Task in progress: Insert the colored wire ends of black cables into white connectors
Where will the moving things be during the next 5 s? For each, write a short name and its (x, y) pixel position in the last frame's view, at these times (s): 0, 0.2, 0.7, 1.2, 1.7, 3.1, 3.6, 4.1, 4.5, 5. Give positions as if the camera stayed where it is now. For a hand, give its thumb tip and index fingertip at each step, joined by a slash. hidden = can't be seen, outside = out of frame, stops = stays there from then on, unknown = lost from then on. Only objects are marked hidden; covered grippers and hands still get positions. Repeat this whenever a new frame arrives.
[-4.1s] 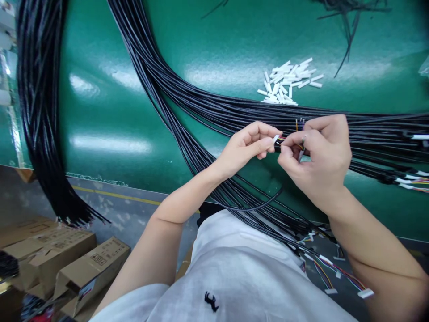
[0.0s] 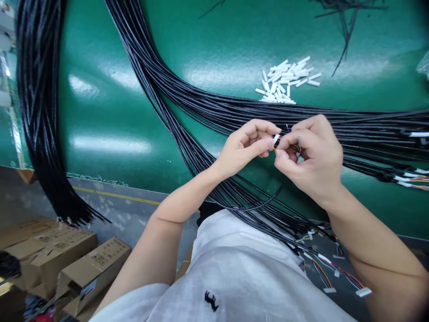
white connector: (276, 139) (273, 139) (274, 140) (274, 139) (276, 140) (264, 137) (257, 148) (278, 121) (270, 128) (279, 130)
left hand: (278, 143)/(278, 134) (278, 136)/(276, 134) (278, 137)/(279, 136) (279, 137)/(278, 136) (280, 140)/(279, 136) (264, 125)/(268, 121) (279, 141)/(271, 141) (282, 144)/(272, 144) (275, 148)/(274, 145) (277, 147)/(270, 132)
right hand: (281, 149)/(280, 152) (281, 151)/(278, 155) (283, 142)/(282, 146) (284, 144)/(283, 147) (280, 140)/(281, 146) (276, 143)/(286, 140) (269, 161)/(280, 152) (287, 135)/(293, 133) (272, 148)/(275, 148) (282, 144)/(284, 150)

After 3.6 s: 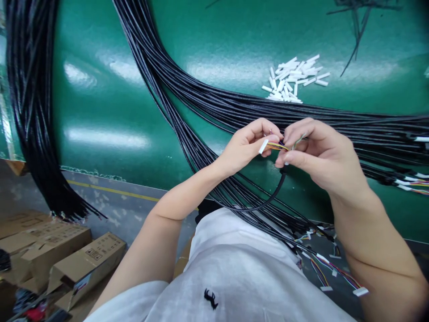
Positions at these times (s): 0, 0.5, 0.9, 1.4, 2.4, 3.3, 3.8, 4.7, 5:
white connector: (263, 147) (287, 120) (277, 127) (286, 129) (283, 139) (283, 142) (282, 137) (287, 132) (286, 136)
left hand: (287, 140)/(277, 140) (291, 143)/(278, 143) (283, 147)/(281, 144) (285, 146)/(277, 130) (288, 142)/(290, 134) (290, 145)/(288, 141) (286, 139)/(286, 133) (288, 141)/(281, 130) (286, 135)/(292, 127)
right hand: (275, 161)/(287, 152) (296, 135)/(302, 133) (279, 147)/(281, 148) (288, 143)/(291, 150) (287, 146)/(287, 153) (291, 145)/(288, 152) (281, 149)/(283, 148) (285, 145)/(285, 149) (284, 149)/(282, 155)

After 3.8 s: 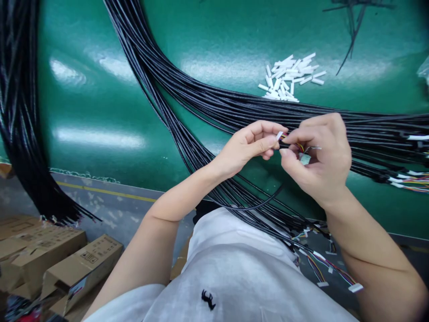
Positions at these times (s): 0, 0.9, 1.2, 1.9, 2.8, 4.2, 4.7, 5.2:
white connector: (279, 136) (285, 131) (283, 135) (278, 139) (271, 135) (269, 135) (270, 133) (272, 137)
left hand: (283, 139)/(283, 132) (285, 141)/(278, 129) (283, 134)/(289, 126) (286, 141)/(283, 134) (281, 136)/(279, 129) (271, 136)/(277, 129) (280, 128)/(274, 129) (283, 134)/(277, 133)
right hand: (278, 149)/(280, 147) (282, 145)/(282, 149) (281, 149)/(279, 155) (287, 144)/(283, 150) (284, 142)/(288, 139) (298, 127)/(296, 141) (286, 142)/(301, 117) (288, 134)/(307, 116)

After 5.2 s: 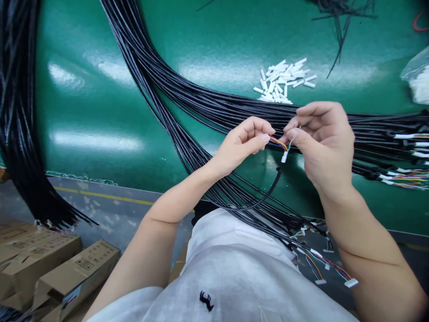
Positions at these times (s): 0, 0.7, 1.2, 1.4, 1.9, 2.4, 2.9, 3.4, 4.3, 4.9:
white connector: (267, 137) hidden hidden hidden (271, 139) (271, 140) (271, 144) (267, 135) (274, 132) (269, 138)
left hand: (277, 134)/(271, 134) (272, 127)/(267, 130) (275, 135)/(266, 138) (279, 137)/(266, 139) (278, 139)/(275, 136) (281, 146)/(272, 135) (280, 155)/(268, 140) (274, 141)/(266, 130) (273, 146)/(266, 142) (277, 138)/(272, 132)
right hand: (282, 134)/(299, 117) (278, 140)/(283, 132) (272, 149)/(270, 143) (273, 145)/(274, 145) (278, 146)/(276, 151) (278, 145)/(277, 149) (274, 147)/(275, 150) (278, 141)/(279, 139) (276, 144)/(276, 146) (278, 145)/(277, 149)

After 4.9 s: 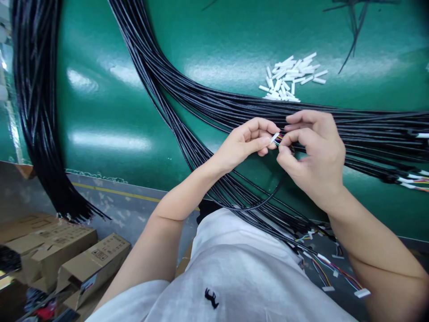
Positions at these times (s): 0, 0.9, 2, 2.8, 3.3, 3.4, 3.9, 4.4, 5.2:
black cable with colored wire ends: (271, 195) (272, 194) (271, 199) (292, 232) (287, 200) (279, 196) hidden hidden hidden
white connector: (274, 138) (275, 140) (275, 142) (326, 209) hidden hidden hidden hidden hidden
black cable with colored wire ends: hidden hidden hidden hidden hidden hidden (296, 170) (318, 186) (291, 211)
left hand: (282, 138)/(278, 131) (283, 146)/(275, 134) (282, 151)/(273, 137) (279, 164)/(282, 161) (263, 159)/(266, 156) (240, 144)/(242, 140) (253, 166)/(248, 157) (270, 163)/(272, 160) (259, 230)/(260, 220)
right hand: (284, 145)/(283, 149) (283, 146)/(283, 150) (282, 148)/(280, 153) (323, 211)/(328, 215) (318, 229)/(315, 229) (312, 227)/(306, 226) (288, 210)/(282, 206) (382, 218)/(356, 180) (343, 179)/(311, 180)

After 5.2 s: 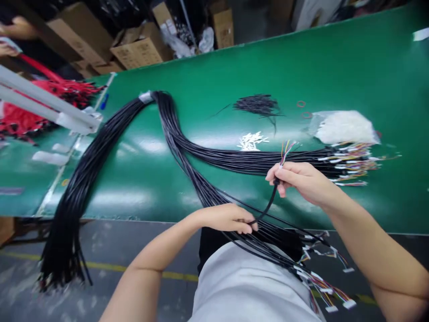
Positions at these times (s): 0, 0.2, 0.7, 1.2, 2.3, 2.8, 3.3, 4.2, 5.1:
black cable with colored wire ends: (268, 207) (269, 196) (306, 155) (261, 207) (265, 199) (264, 197) (264, 198) (266, 197) (271, 203)
left hand: (255, 235)/(256, 233) (265, 220)/(261, 214) (269, 173)/(268, 174) (259, 165)/(250, 168) (252, 161)/(252, 164) (255, 159)/(249, 165) (259, 164)/(250, 167) (254, 163)/(254, 164) (259, 168)/(252, 175)
right hand: (270, 170)/(269, 181) (279, 158)/(273, 168) (378, 125)/(351, 130) (247, 175)/(251, 185) (252, 168)/(259, 178) (252, 167)/(257, 177) (251, 167)/(257, 175) (254, 167)/(262, 173) (257, 171)/(260, 174)

